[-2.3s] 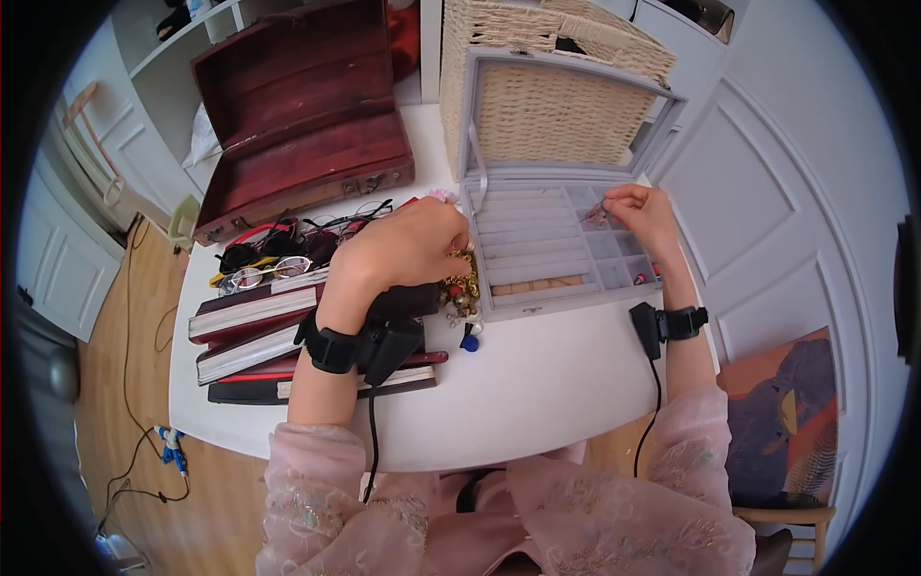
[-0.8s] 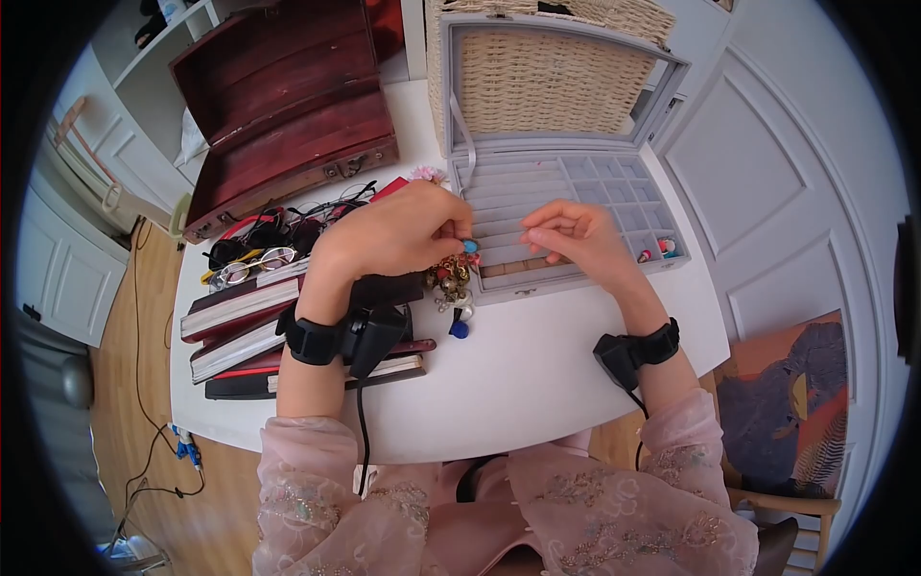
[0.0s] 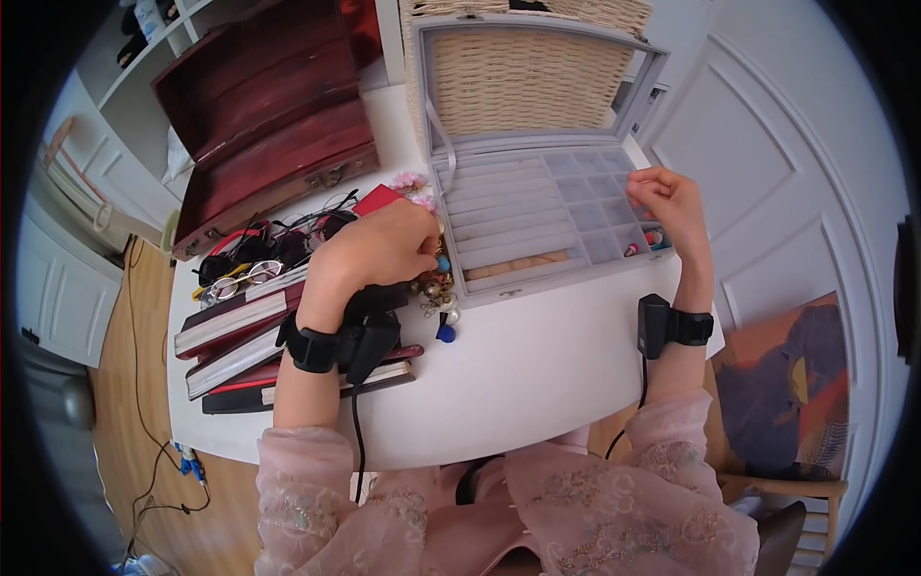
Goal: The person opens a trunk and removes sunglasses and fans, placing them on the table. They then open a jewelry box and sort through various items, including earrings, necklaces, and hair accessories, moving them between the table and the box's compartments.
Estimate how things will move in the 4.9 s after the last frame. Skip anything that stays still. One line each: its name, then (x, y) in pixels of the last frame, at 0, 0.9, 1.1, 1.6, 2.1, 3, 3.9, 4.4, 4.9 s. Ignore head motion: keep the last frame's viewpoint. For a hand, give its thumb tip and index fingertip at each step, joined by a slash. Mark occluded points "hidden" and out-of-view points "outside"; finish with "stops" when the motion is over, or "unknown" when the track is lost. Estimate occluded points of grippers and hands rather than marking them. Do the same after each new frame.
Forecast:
red bead drop earring: (632, 251) hidden hidden hidden (619, 219) (503, 250) (436, 274) stops
left hand: (429, 264)/(424, 255) (435, 260)/(424, 252) (434, 260)/(425, 250) (433, 258)/(422, 250) (448, 248)/(434, 242) (493, 263)/(482, 255) (413, 267)/(416, 258) (422, 269)/(416, 254) (424, 267)/(418, 252)
right hand: (632, 185)/(631, 182) (632, 245)/(636, 238) (630, 243)/(631, 236) (632, 241)/(631, 234) (624, 208)/(623, 198) (513, 255)/(515, 244) (644, 170)/(641, 165) (658, 224)/(669, 223) (663, 229)/(665, 218)

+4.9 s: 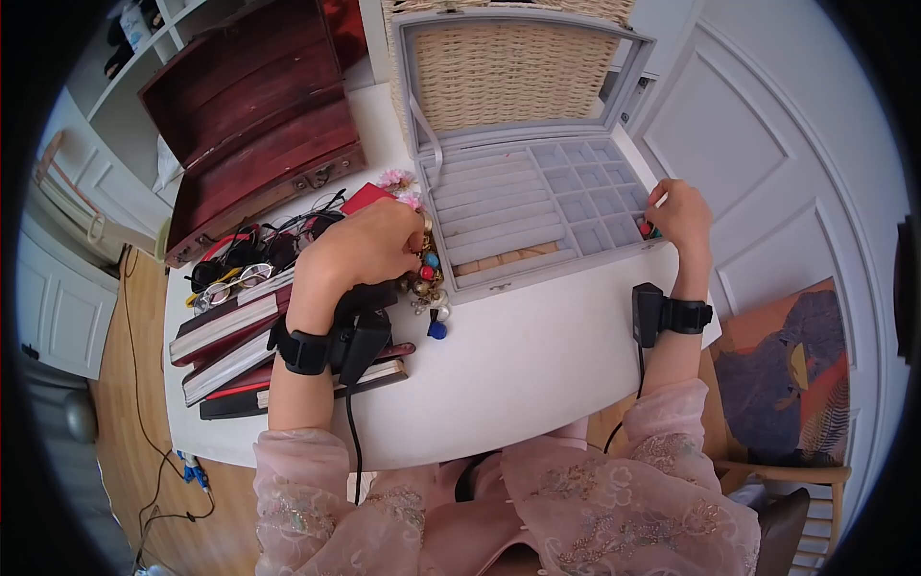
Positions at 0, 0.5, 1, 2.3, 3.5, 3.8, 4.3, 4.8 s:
teal, coral and white disc earring: (646, 228) (630, 202) (514, 239) (453, 288) (429, 349) stops
left hand: (412, 264)/(406, 249) (419, 252)/(414, 244) (443, 241)/(434, 233) (440, 268)/(437, 263) (435, 305)/(426, 291) (423, 288)/(417, 273) (323, 219)/(317, 210) (329, 222)/(323, 209)
right hand: (655, 218)/(656, 206) (642, 197)/(643, 184) (528, 221)/(523, 214) (487, 251)/(486, 242) (494, 245)/(493, 241) (497, 244)/(496, 239) (518, 222)/(518, 218) (526, 221)/(526, 214)

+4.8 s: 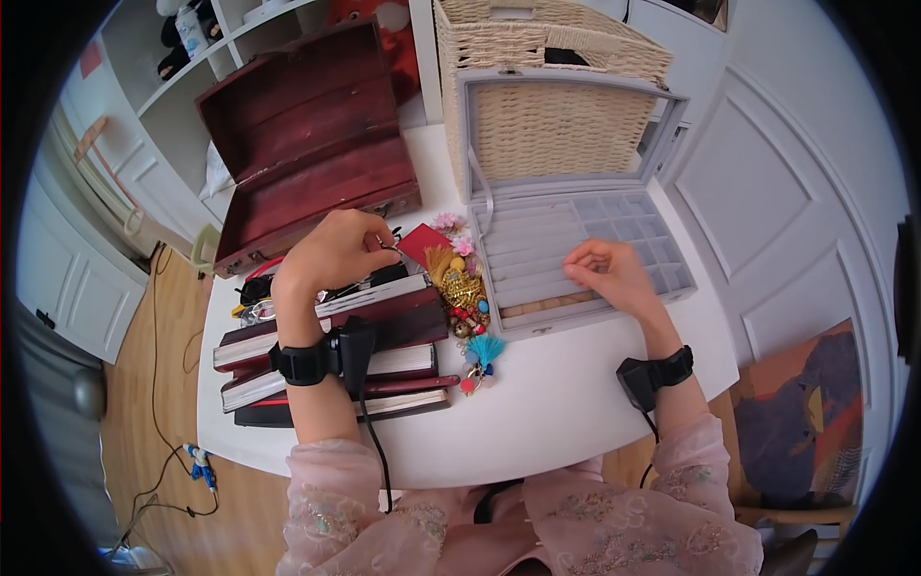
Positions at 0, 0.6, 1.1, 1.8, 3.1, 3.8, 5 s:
left hand: (393, 259)/(385, 245) (403, 261)/(395, 244) (405, 260)/(397, 245) (411, 264)/(399, 248) (411, 267)/(406, 249) (412, 266)/(405, 251) (401, 256)/(392, 244)

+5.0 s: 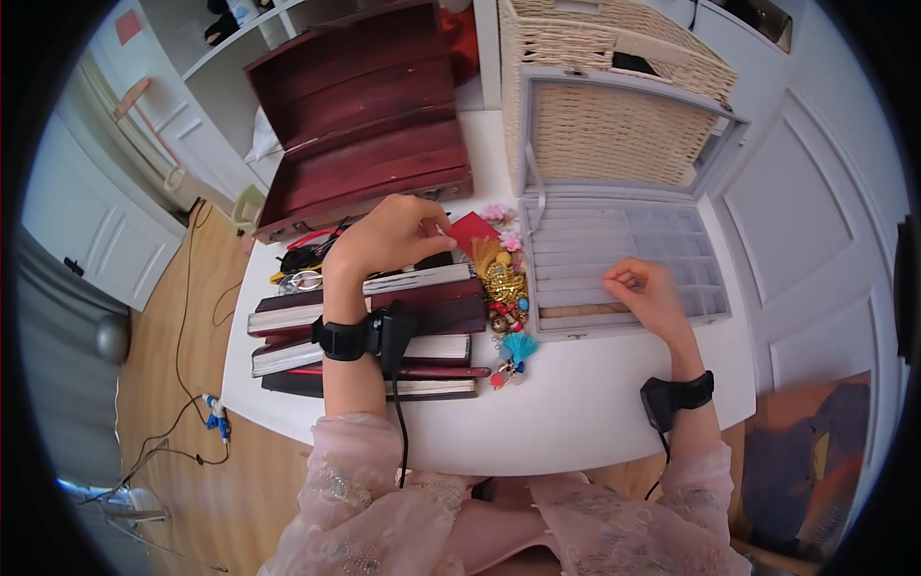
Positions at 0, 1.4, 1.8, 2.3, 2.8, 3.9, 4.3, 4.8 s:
pink flower hair accessory: (502, 225) (502, 225) (502, 225) (502, 225) (502, 225) (497, 218) (494, 217) (455, 218)
left hand: (449, 246)/(441, 232) (439, 248)/(430, 232) (412, 239)/(403, 223) (411, 236)/(402, 219) (413, 239)/(405, 221) (416, 240)/(407, 221) (418, 239)/(409, 220) (445, 217)/(441, 207)
right hand: (607, 284)/(608, 281) (607, 284)/(609, 281) (607, 279)/(609, 279) (542, 236)/(546, 231) (499, 219)/(489, 199) (504, 194)/(499, 189) (502, 189)/(496, 183) (475, 189)/(467, 183)

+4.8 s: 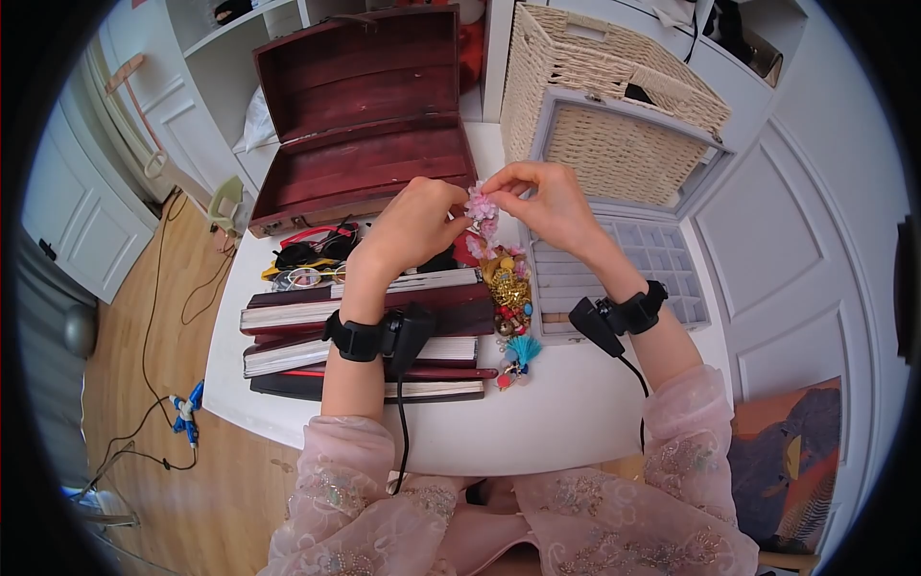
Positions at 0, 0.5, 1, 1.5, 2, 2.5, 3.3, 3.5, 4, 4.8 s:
pink flower hair accessory: (481, 222) (493, 229) (494, 222) (499, 213) (515, 218) (570, 232) (567, 235) (564, 237) (565, 239) (566, 248)
right hand: (499, 196)/(490, 190) (502, 198)/(495, 191) (507, 194)/(498, 188) (502, 212)/(493, 177) (517, 213)/(508, 182) (574, 226)/(567, 210) (571, 230)/(566, 212) (564, 241)/(557, 219) (563, 247)/(560, 216) (552, 243)/(545, 233)

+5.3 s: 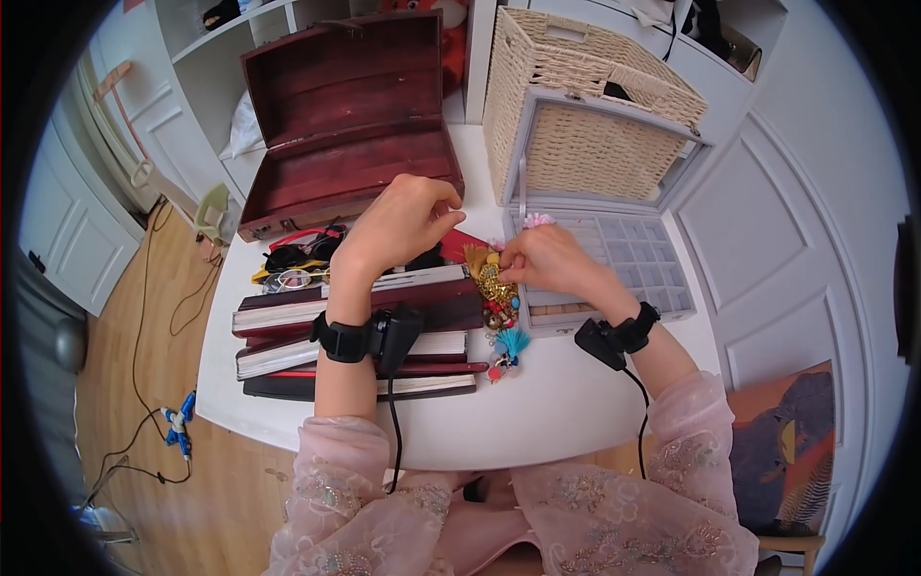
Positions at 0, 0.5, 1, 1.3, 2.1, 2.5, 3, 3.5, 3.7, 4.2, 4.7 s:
gold chain necklace: (497, 284) (497, 283) (542, 243) (591, 222) (642, 184) (620, 213) (611, 232) stops
small metallic dangle earring: hidden hidden hidden hidden hidden hidden hidden hidden (503, 256) (538, 249) (637, 208)
left hand: (460, 211)/(454, 203) (458, 214)/(452, 207) (453, 219)/(448, 210) (454, 220)/(448, 211) (454, 226)/(448, 214) stops
right hand: (510, 277)/(510, 264) (514, 278)/(516, 276) (565, 216)/(559, 220) (616, 192)/(608, 195) (671, 159)/(661, 158) (636, 190)/(634, 193) (604, 216)/(604, 215) (519, 271)/(513, 263) (519, 273)/(518, 267) (561, 244)/(560, 239) (653, 208)/(655, 209)

